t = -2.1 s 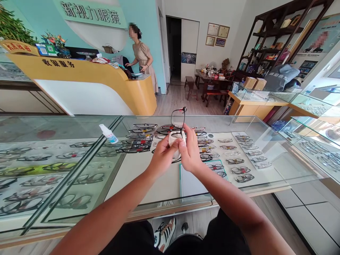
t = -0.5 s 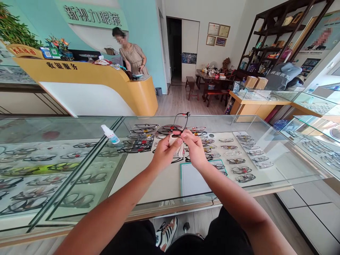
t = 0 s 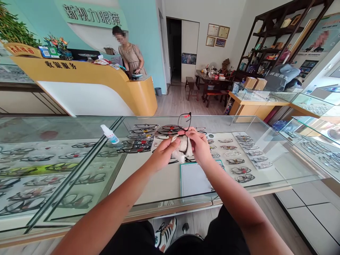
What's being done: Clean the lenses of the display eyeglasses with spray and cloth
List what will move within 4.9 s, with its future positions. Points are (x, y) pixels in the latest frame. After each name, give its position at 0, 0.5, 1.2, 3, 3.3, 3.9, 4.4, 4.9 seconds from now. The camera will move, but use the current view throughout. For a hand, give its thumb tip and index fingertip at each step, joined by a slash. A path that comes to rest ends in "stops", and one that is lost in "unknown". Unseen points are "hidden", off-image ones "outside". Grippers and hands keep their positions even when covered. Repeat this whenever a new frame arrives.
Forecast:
black eyeglasses with red tag: (184, 132) (182, 129) (185, 131) (188, 129) (218, 117) (194, 117) (192, 121) (174, 92)
beige cleaning cloth: (182, 148) (179, 145) (183, 148) (181, 150) (192, 167) (199, 186) stops
left hand: (180, 139)/(182, 146) (186, 143)/(184, 141) (182, 140)/(186, 142) (181, 144)/(190, 139) (194, 155)/(201, 154) (179, 130)/(180, 124) (187, 125)/(188, 100) (165, 106)/(142, 72)
right hand: (185, 132)/(180, 136) (183, 133)/(176, 136) (186, 133)/(181, 136) (184, 135)/(183, 136) (215, 120)/(210, 126) (204, 122)/(198, 127) (201, 123)/(195, 128) (184, 95)/(181, 87)

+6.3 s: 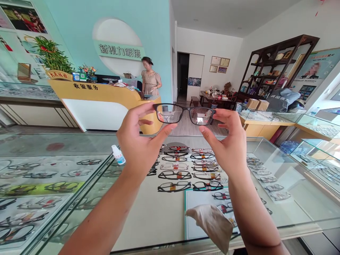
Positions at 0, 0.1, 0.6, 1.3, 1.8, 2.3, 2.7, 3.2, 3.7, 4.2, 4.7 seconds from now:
black eyeglasses with red tag: (186, 114) (187, 114) (191, 115) stops
left hand: (174, 124)/(155, 103) (174, 125)/(156, 104) (181, 129)/(161, 108) (182, 130)/(164, 110) (185, 132)/(164, 110) (182, 130)/(164, 110) (182, 130)/(164, 111) (182, 129)/(164, 110) (181, 128)/(163, 109) stops

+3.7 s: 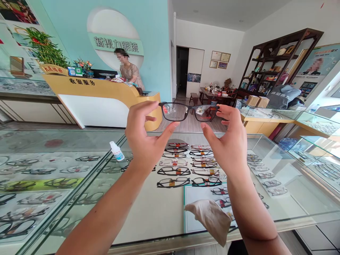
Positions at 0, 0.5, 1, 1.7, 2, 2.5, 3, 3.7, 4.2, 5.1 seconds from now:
black eyeglasses with red tag: (190, 112) (189, 111) (189, 112) (191, 112) (190, 113) (191, 113) (190, 113) (181, 108) stops
left hand: (179, 124)/(161, 104) (178, 124)/(160, 102) (177, 124)/(160, 103) (179, 126)/(162, 105) (179, 126)/(161, 104) (180, 126)/(164, 104) (179, 125)/(160, 103) (171, 121)/(152, 98) (170, 120)/(152, 98) (174, 121)/(153, 102)
right hand: (204, 125)/(216, 107) (204, 125)/(216, 107) (204, 125)/(216, 107) (203, 125)/(215, 109) (201, 125)/(213, 111) (200, 125)/(212, 112) (201, 125)/(213, 111) (201, 127)/(209, 109) stops

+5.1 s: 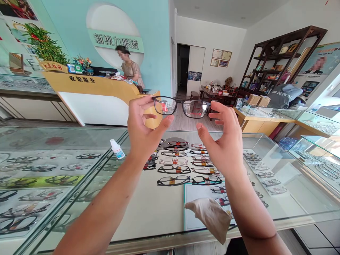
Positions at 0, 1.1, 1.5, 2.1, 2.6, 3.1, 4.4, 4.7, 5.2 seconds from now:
black eyeglasses with red tag: (180, 107) (185, 110) (183, 108) (174, 108) (174, 107) (175, 109) (179, 111) (177, 111) (179, 114)
left hand: (175, 119)/(154, 99) (185, 127)/(155, 103) (179, 122)/(153, 100) (172, 118)/(147, 98) (173, 118)/(146, 100) (174, 121)/(141, 100) (178, 123)/(147, 103) (177, 122)/(150, 102) (176, 121)/(158, 104)
right hand: (201, 126)/(207, 106) (202, 120)/(208, 108) (204, 121)/(209, 106) (200, 123)/(202, 105) (200, 123)/(203, 105) (200, 121)/(204, 105) (210, 112)/(206, 108) (205, 115)/(204, 109) (203, 119)/(198, 112)

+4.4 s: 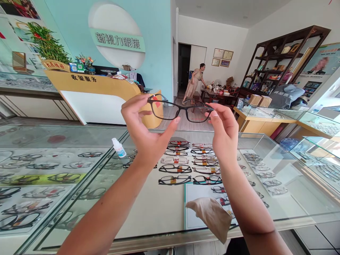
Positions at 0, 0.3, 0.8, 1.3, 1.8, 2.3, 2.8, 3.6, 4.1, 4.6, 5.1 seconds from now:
black eyeglasses with red tag: (182, 110) (180, 110) (182, 113) (186, 122) (194, 130) (195, 130) (194, 127) (195, 126) (194, 120) (184, 113) (137, 183)
left hand: (181, 122)/(150, 102) (179, 121)/(153, 101) (178, 120)/(160, 103) (183, 125)/(167, 109) (189, 132)/(180, 113) (193, 134)/(183, 111) (192, 132)/(176, 104) (194, 132)/(175, 105) (189, 126)/(174, 109) (182, 121)/(180, 123) (139, 174)/(136, 174)
right hand: (212, 112)/(208, 107) (208, 114)/(207, 108) (206, 118)/(201, 111) (196, 120)/(193, 116) (192, 124)/(192, 117) (192, 126)/(193, 117) (194, 127)/(191, 131) (193, 126)/(191, 132) (194, 121)/(195, 126) (181, 134)/(175, 128) (210, 147)/(214, 154)

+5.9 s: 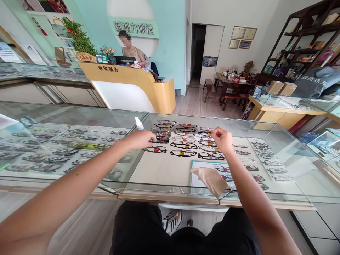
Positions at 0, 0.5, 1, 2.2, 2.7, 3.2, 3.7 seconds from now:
black eyeglasses with red tag: (159, 141) (159, 140) (150, 137) (192, 94) (193, 95) (190, 96) (194, 100)
left hand: (153, 144)/(154, 143) (157, 139)/(156, 140) (155, 136)/(151, 136) (192, 94)/(189, 100) (195, 97)/(193, 102) (190, 99)/(188, 104) (197, 102)/(194, 105)
right hand: (212, 132)/(215, 138) (211, 133)/(215, 138) (211, 133)/(213, 138) (198, 101)/(198, 110) (197, 102)/(198, 110) (225, 88)/(224, 88) (201, 102)/(195, 100)

